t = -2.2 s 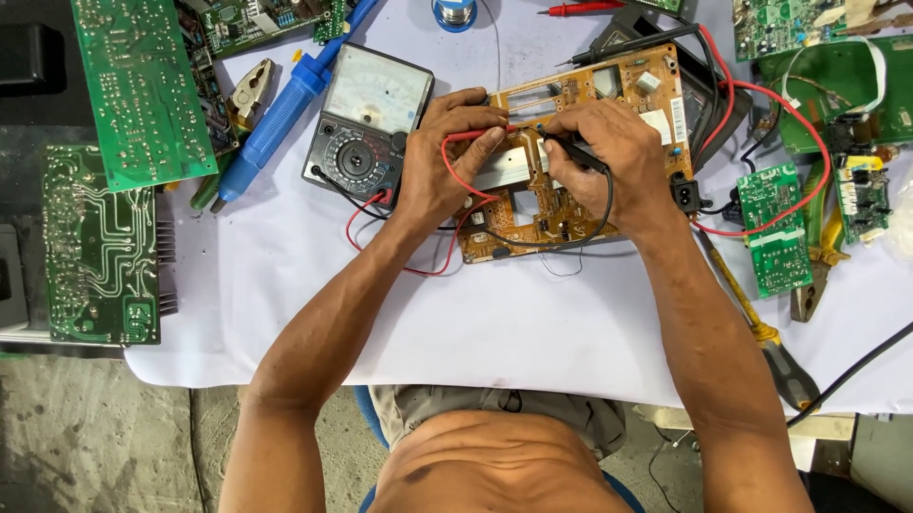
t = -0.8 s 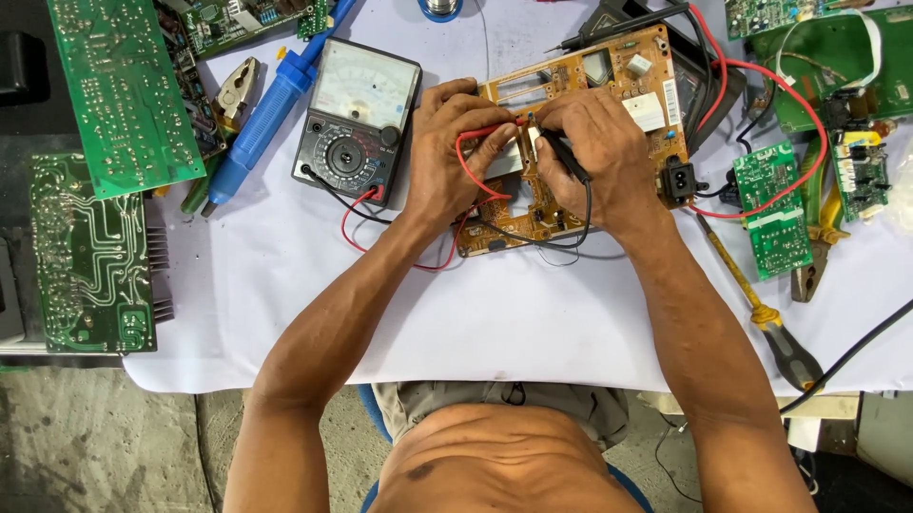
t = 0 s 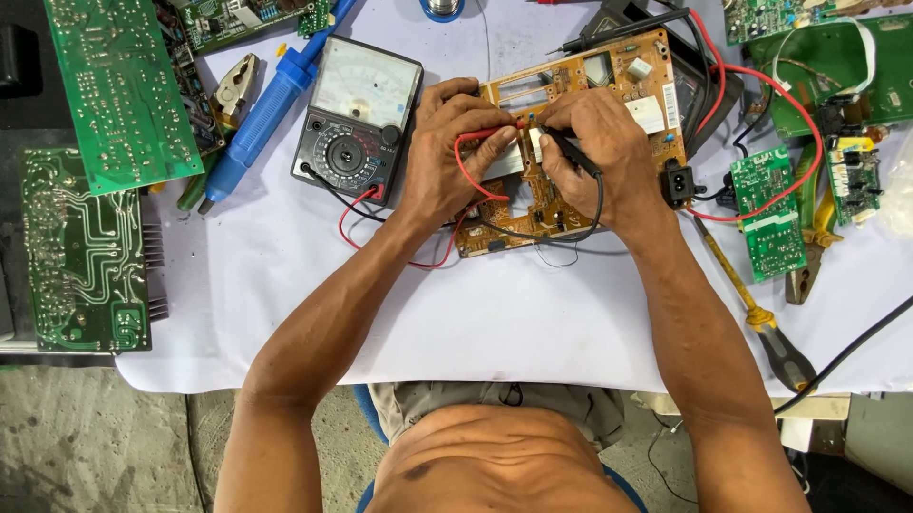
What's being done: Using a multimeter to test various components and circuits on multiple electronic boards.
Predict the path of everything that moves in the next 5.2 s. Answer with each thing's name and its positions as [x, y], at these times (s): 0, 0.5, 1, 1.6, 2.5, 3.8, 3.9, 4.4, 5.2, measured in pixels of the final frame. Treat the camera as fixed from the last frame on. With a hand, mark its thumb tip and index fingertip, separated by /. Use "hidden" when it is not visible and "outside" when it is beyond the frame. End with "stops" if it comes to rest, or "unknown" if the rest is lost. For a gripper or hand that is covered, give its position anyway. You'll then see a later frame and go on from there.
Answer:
orange-brown circuit board: [566, 144] [566, 144] [566, 144] [566, 144] [591, 151] stops
red multimeter probe: [491, 131] [495, 135] [497, 134] [491, 134] [462, 134] [463, 130] [465, 132] [461, 128] [458, 128]
black multimeter probe: [569, 150] [596, 138] [580, 149] [577, 145] [568, 159] [556, 161] stops
left hand: [512, 133]/[511, 120] [516, 138]/[515, 121] [521, 135]/[524, 120] [513, 132]/[514, 119] [490, 137]/[488, 137] [486, 130]/[488, 127] [487, 131]/[489, 127] [482, 125]/[484, 119] [481, 124]/[482, 121]
right hand: [545, 133]/[554, 130] [562, 125]/[571, 118] [555, 138]/[560, 132] [547, 133]/[554, 130] [540, 138]/[547, 128] [519, 147]/[525, 141] stops

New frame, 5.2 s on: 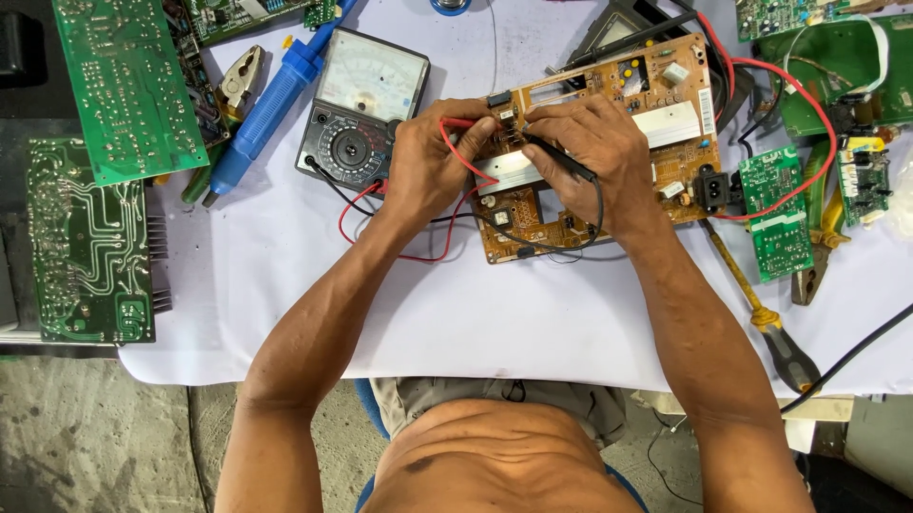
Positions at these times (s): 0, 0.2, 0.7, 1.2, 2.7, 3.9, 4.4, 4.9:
red multimeter probe: [465, 124] [457, 119] [462, 122] [463, 123] [465, 127] [451, 136] [438, 134] [446, 137]
black multimeter probe: [561, 158] [557, 168] [547, 173] [544, 174] [539, 173] [530, 163] [545, 168] [546, 168]
left hand: [488, 121]/[490, 118] [484, 118]/[487, 121] [483, 115]/[489, 119] [483, 118]/[489, 120] [486, 121]/[492, 127] [472, 123]/[474, 116] [463, 129]/[470, 131] [468, 133]/[476, 138]
right hand: [521, 143]/[527, 136] [512, 161]/[520, 148] [505, 164]/[514, 157] [505, 161]/[514, 156] [502, 160]/[508, 151] [496, 146]/[502, 140] [503, 157]/[512, 148] [504, 160]/[513, 154]

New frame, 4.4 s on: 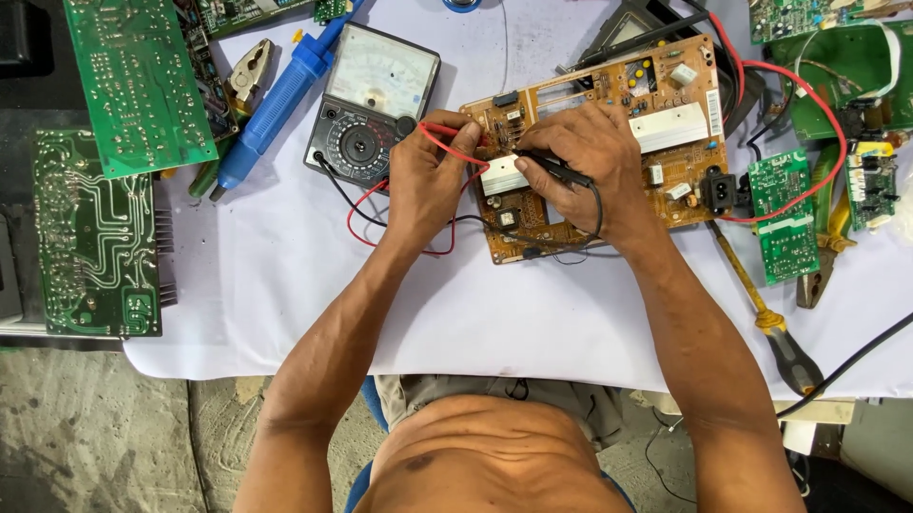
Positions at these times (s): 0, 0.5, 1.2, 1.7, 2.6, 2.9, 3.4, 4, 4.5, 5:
red multimeter probe: [448, 133] [455, 135] [452, 133] [453, 132] [456, 134] [460, 140] [482, 150] [473, 143] [481, 149] [472, 142]
black multimeter probe: [555, 168] [556, 169] [548, 176] [533, 209] [544, 177] [576, 161] [578, 164] [583, 160] [577, 161] [571, 159]
left hand: [474, 127]/[480, 130] [478, 131]/[486, 137] [475, 131]/[478, 137] [474, 127]/[480, 135] [470, 134]/[476, 141] [486, 134]/[487, 136] [508, 148]/[509, 137] [498, 142]/[499, 132] [506, 146]/[509, 134] [497, 135]/[502, 126]
right hand: [513, 157]/[522, 147] [514, 160]/[523, 154] [504, 166]/[513, 154] [502, 180]/[507, 172] [504, 171]/[510, 158] [534, 149]/[542, 132] [536, 148]/[549, 138] [540, 145]/[548, 133] [534, 146]/[545, 135] [531, 145]/[539, 131]

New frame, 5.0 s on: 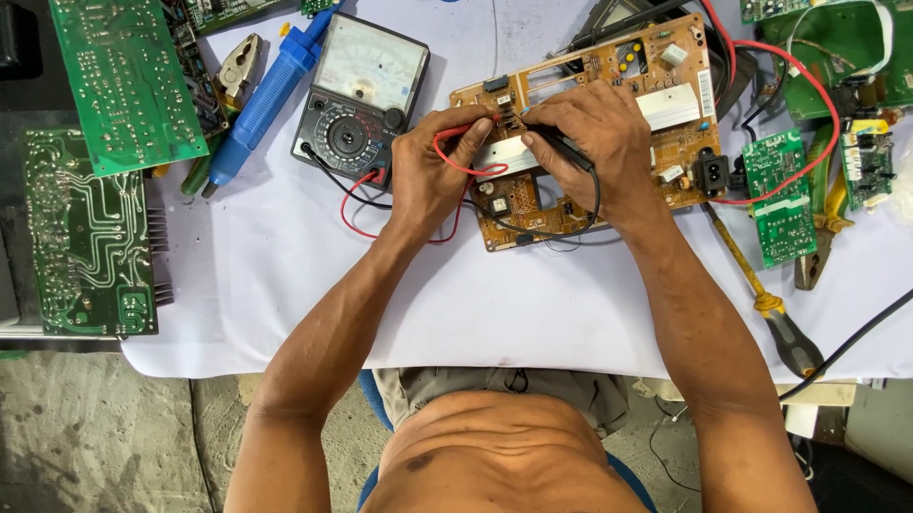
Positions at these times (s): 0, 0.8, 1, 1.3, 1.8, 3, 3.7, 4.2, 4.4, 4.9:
orange-brown circuit board: [589, 134] [589, 134] [589, 134] [589, 134] [585, 132] [586, 135] [591, 135] [566, 87] [556, 69] [528, 112]
red multimeter probe: [462, 131] [485, 134] [489, 134] [481, 130] [470, 133] [464, 134] [446, 134] [457, 150] [463, 154] [482, 147]
black multimeter probe: [562, 145] [567, 130] [557, 118] [552, 116] [590, 129] [586, 150] [606, 86] [660, 55] [681, 43] [667, 130]
left hand: [487, 123]/[492, 114] [508, 126]/[508, 108] [509, 125]/[508, 102] [506, 121]/[508, 104] [496, 128]/[497, 113] [489, 130]/[491, 118] [473, 131]/[477, 129] [476, 149]/[484, 156] [488, 159]/[490, 164] [510, 150]/[511, 143]
right hand: [521, 132]/[529, 117] [532, 116]/[538, 98] [521, 105]/[529, 87] [519, 103]/[523, 85] [552, 99]/[550, 74] [552, 162]/[573, 119] [557, 52]/[575, 43] unknown

